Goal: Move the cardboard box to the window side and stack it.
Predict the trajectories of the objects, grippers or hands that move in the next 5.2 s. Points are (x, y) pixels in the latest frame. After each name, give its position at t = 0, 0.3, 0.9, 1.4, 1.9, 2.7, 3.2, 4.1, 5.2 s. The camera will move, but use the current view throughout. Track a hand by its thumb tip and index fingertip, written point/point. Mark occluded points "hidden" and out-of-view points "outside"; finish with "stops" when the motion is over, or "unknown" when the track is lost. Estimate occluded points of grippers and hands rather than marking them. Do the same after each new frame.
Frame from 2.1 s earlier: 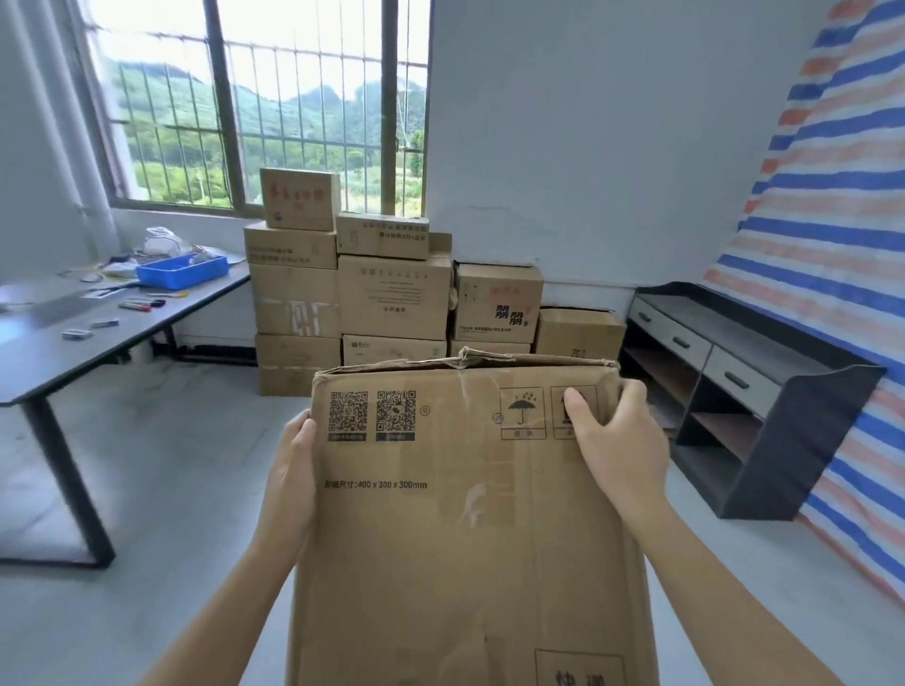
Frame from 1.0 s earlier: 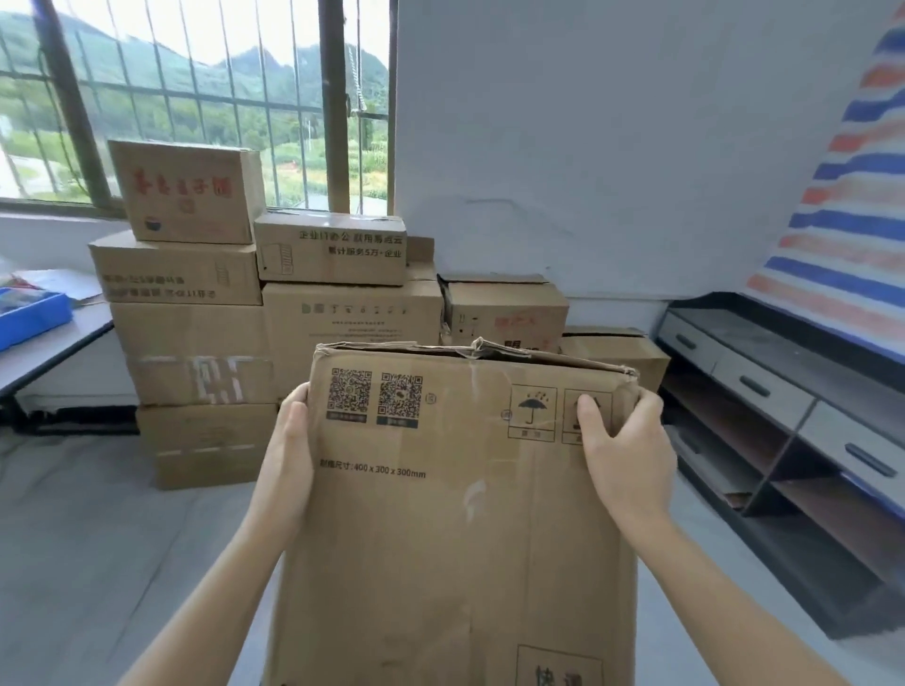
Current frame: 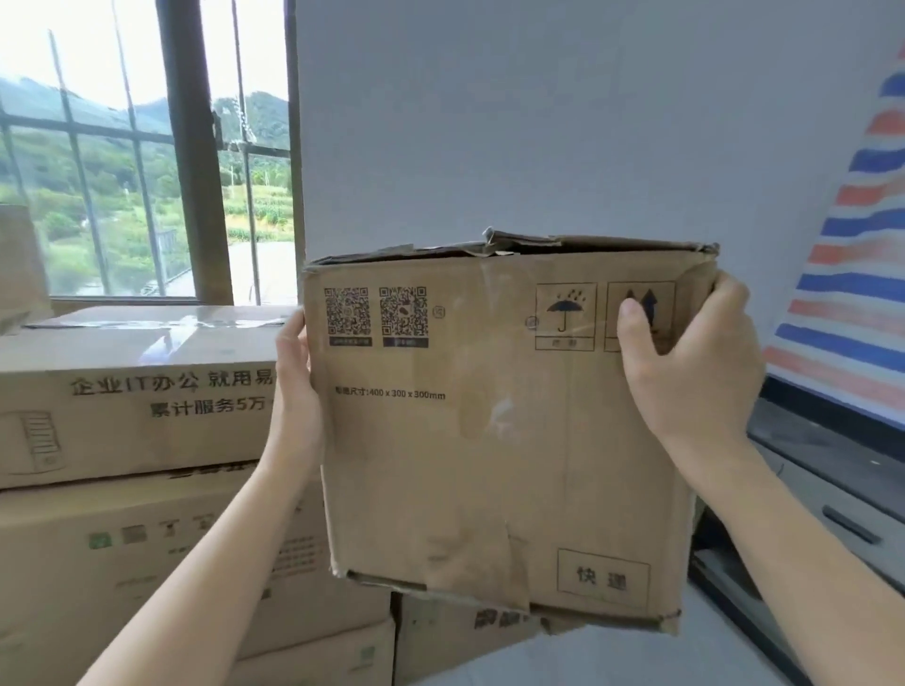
SF Express cardboard box: (506, 424) (483, 353) (480, 352) (472, 346) (485, 355) (479, 349) (471, 342) (526, 374) hidden
left hand: (283, 321)/(323, 296) (342, 287)/(358, 273) (416, 300)/(402, 286) (422, 283)/(397, 288) (419, 304)/(410, 297) (426, 310)/(422, 307) (427, 300)/(418, 289) (600, 529)/(605, 531) unknown
right hand: (625, 297)/(682, 281) (563, 290)/(601, 284) (489, 331)/(512, 324) (495, 316)/(516, 304) (457, 342)/(470, 333) (479, 340)/(500, 318) (485, 344)/(511, 318) (680, 679)/outside unknown

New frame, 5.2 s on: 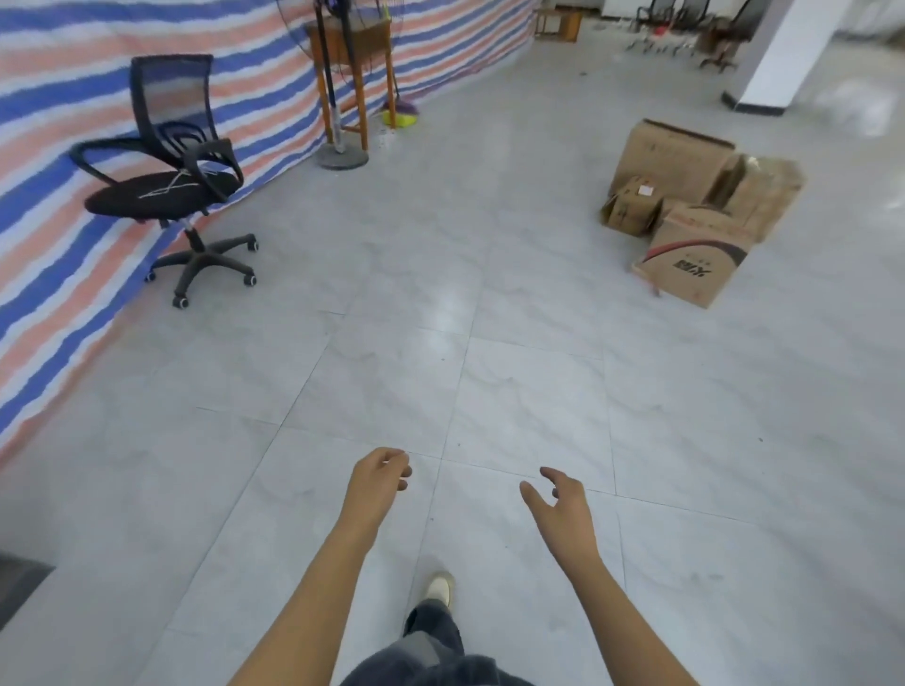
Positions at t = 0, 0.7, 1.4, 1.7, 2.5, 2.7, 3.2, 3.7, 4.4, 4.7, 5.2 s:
computer case box with USB 3.0 tape: (693, 259) (693, 259) (693, 259) (693, 259) (693, 259) (693, 259) (693, 259) (693, 259) (701, 252) (697, 204) (674, 88)
left hand: (402, 455)/(411, 458) (480, 307)/(484, 311) (561, 214)/(564, 218) (583, 168)/(585, 171) (666, 146)/(669, 147) (683, 150)/(686, 152) (701, 161)/(701, 166) (701, 181)/(696, 186) (685, 207)/(680, 206) (688, 159)/(686, 158) (693, 63)/(690, 52)
right hand: (525, 481)/(541, 464) (566, 345)/(578, 347) (632, 239)/(639, 244) (639, 200)/(642, 203) (726, 163)/(730, 168) (735, 175)/(738, 182) (770, 184)/(773, 191) (763, 207)/(768, 215) (747, 225)/(751, 237) (759, 175)/(758, 182) (741, 60)/(731, 67)

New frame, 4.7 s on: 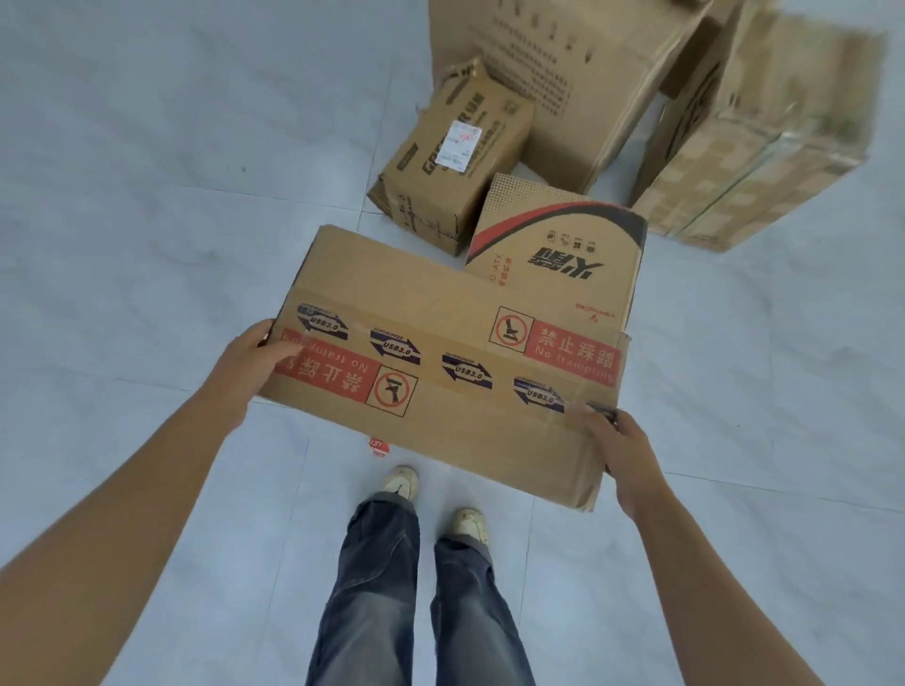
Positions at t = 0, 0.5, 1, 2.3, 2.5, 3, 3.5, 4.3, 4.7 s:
computer case box with USB 3.0 tape: (445, 365) outside hidden hidden hidden hidden hidden hidden hidden

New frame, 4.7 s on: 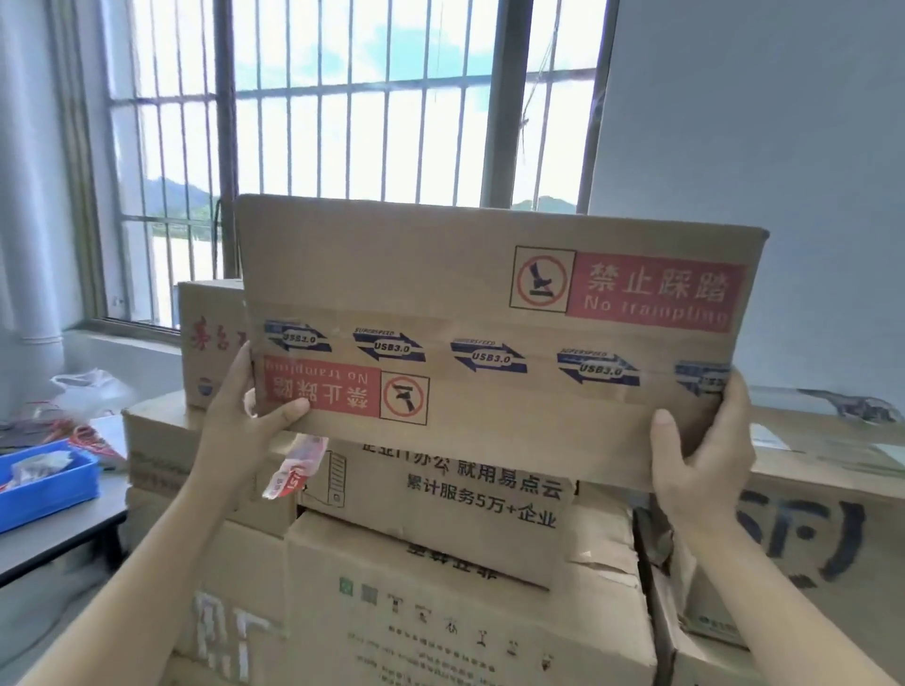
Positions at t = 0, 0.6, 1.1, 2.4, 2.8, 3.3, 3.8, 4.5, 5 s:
computer case box with USB 3.0 tape: (495, 344) (448, 368) (444, 358) hidden hidden hidden hidden hidden hidden
left hand: (317, 402)/(284, 338) (349, 397)/(334, 360) (361, 393)/(337, 361) unknown
right hand: (666, 407)/(703, 341) (529, 404)/(562, 387) (531, 412)/(570, 387) unknown

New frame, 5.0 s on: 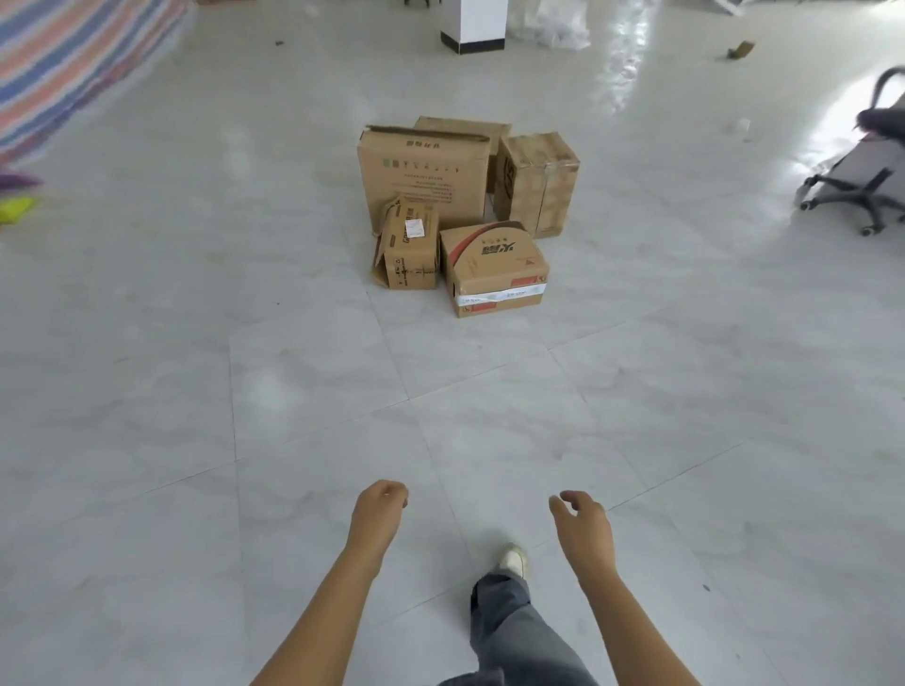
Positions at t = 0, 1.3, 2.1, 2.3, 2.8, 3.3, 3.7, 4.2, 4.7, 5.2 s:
computer case box with white Lexar tape: (493, 266) (493, 266) (493, 266) (493, 266) (493, 266) (516, 221) (498, 176) (462, 77) (354, 55) (272, 150)
left hand: (402, 494)/(407, 500) (468, 194)/(472, 191) (479, 173)/(483, 170) (473, 207)/(466, 215) (469, 264)/(462, 269) (469, 171)/(468, 174) (462, 115)/(448, 111) (424, 9)/(409, 10) outside (236, 118)/(236, 136)
right hand: (558, 495)/(563, 489) (550, 199)/(552, 208) (555, 180)/(558, 188) (548, 206)/(553, 211) (533, 258)/(540, 262) (559, 181)/(564, 187) (547, 138)/(549, 139) outside outside (201, 27)/(210, 39)

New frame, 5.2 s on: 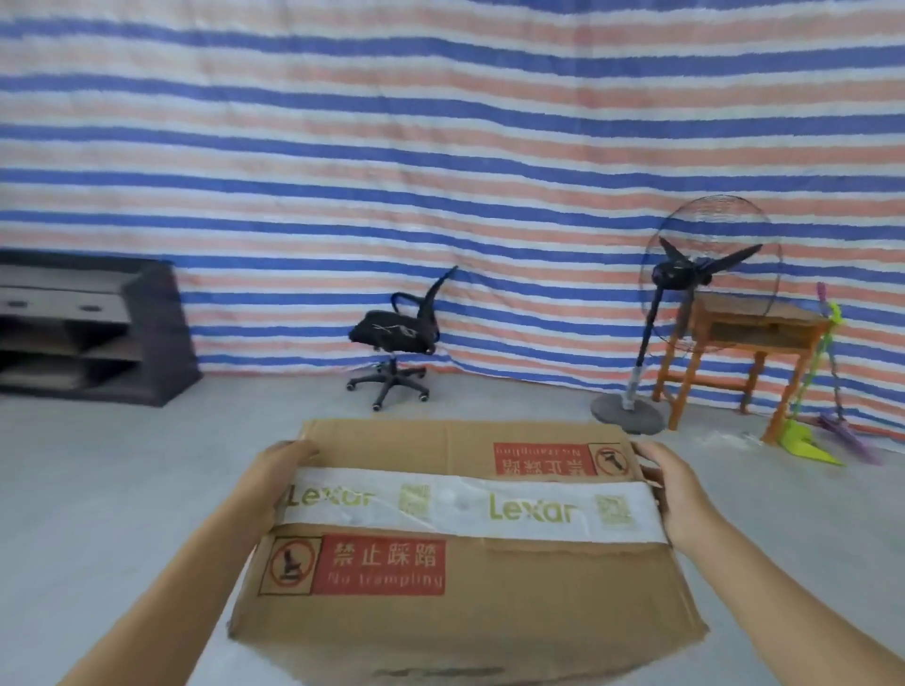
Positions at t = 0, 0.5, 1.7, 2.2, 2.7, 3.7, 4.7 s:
computer case box with white Lexar tape: (467, 545) (266, 536) outside outside outside outside outside
left hand: (316, 443)/(316, 451) outside outside outside outside outside outside
right hand: (631, 439)/(617, 452) (351, 388)/(345, 386) outside outside outside outside outside

